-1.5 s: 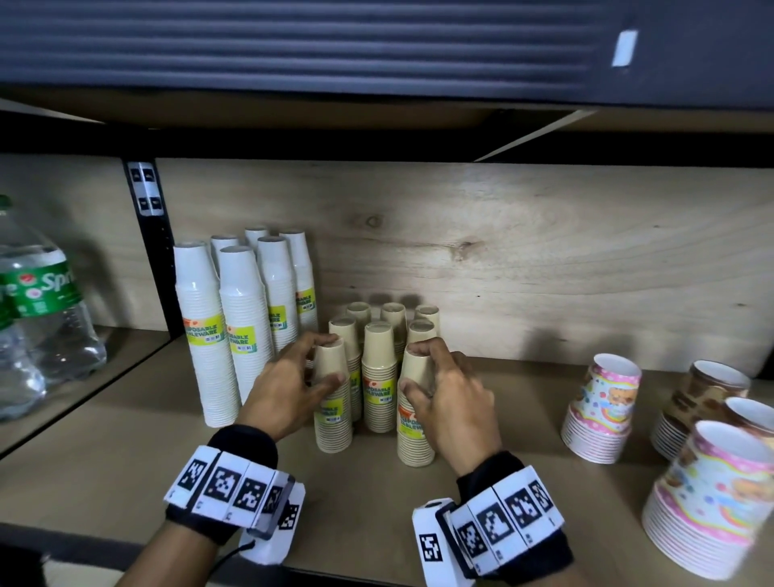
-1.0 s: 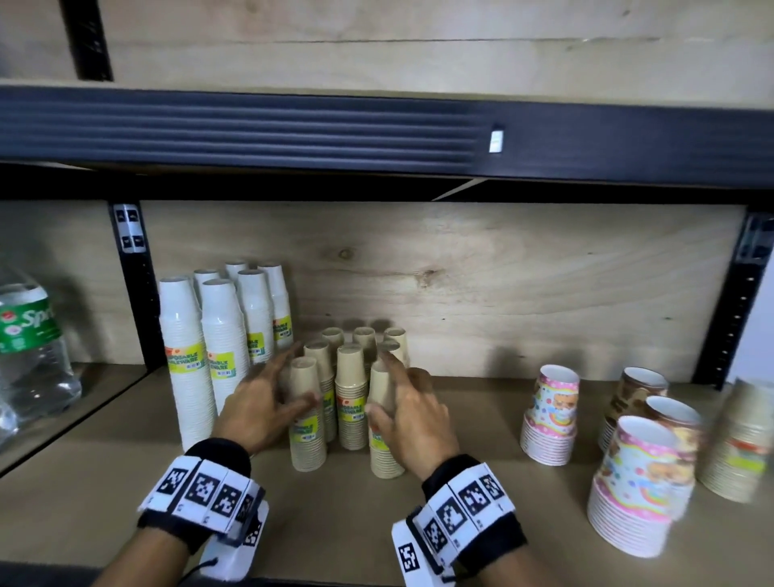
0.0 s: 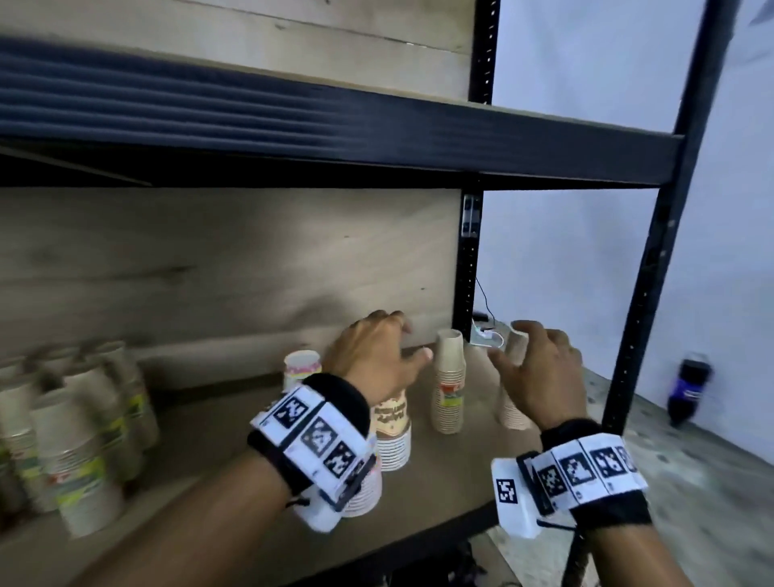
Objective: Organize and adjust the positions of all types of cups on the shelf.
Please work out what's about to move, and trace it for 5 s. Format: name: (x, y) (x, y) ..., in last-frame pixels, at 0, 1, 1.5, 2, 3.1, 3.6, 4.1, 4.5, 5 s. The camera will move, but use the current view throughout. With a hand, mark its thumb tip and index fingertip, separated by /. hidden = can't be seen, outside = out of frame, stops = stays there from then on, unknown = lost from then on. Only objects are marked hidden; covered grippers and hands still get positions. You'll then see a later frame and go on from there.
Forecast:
stack of tan paper cups: (449, 382) (445, 388) (249, 366) outside outside outside outside outside outside
stack of tan paper cups: (514, 385) (530, 381) (350, 376) (57, 488) outside outside outside outside outside
left hand: (432, 349)/(415, 328) (446, 337)/(464, 310) (229, 295)/(256, 252) outside outside outside outside outside (182, 379)/(177, 364)
right hand: (492, 352)/(516, 329) (516, 341)/(533, 317) (319, 301)/(346, 273) (3, 432)/(56, 388) outside outside outside outside (260, 399)/(293, 375)

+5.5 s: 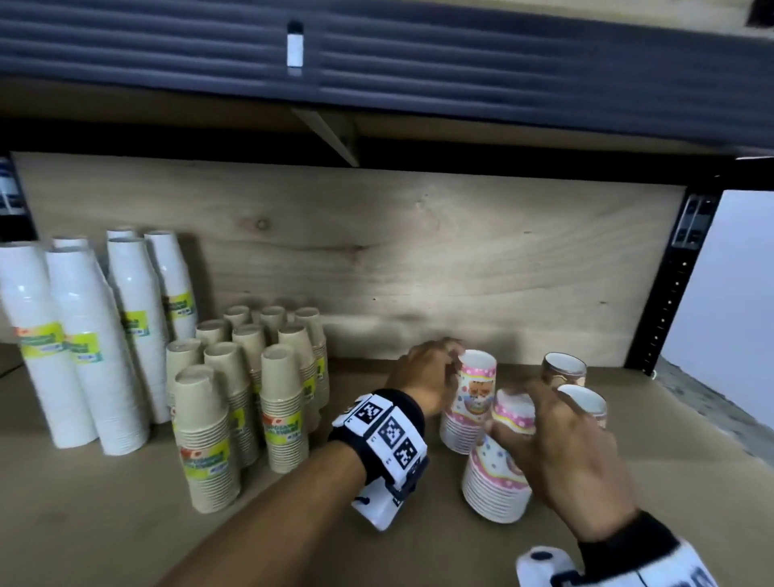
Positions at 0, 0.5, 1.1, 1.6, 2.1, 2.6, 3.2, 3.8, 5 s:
stack of pink patterned cups: (469, 401) (466, 392) (401, 373) (389, 367) (391, 368) (436, 378) stops
stack of pink patterned cups: (501, 460) (486, 447) (448, 386) (437, 379) (432, 380) (448, 370) stops
stack of brown patterned cups: (585, 408) (585, 408) (585, 408) (585, 408) (585, 408) (585, 408) (604, 456) (424, 409) (394, 407)
stack of brown patterned cups: (562, 373) (562, 373) (562, 373) (562, 373) (562, 373) (562, 373) (562, 373) (508, 409) (448, 408)
left hand: (457, 377)/(464, 349) (475, 384)/(467, 352) (416, 363)/(399, 331) (393, 353)/(393, 320) (395, 355)/(394, 324) (451, 343)/(439, 312) (619, 439)/(598, 401) (436, 388)/(425, 342) (403, 310)/(400, 314)
right hand: (487, 427)/(505, 399) (471, 417)/(489, 395) (435, 358)/(456, 335) (426, 353)/(447, 332) (425, 352)/(444, 332) (522, 338)/(549, 327) (611, 405)/(588, 368) (513, 396)/(517, 367) (472, 323)/(455, 324)

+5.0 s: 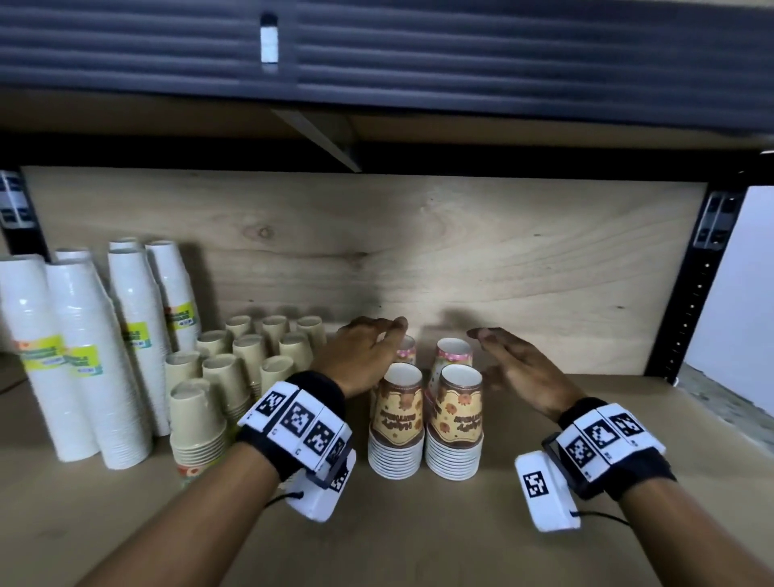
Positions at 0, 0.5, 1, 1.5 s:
left hand: (407, 319)/(404, 323) (413, 338)/(407, 350) (415, 407)/(408, 361) (407, 407)/(401, 359)
right hand: (480, 331)/(462, 332) (462, 326)/(439, 344) (458, 418)/(459, 374) (450, 416)/(457, 375)

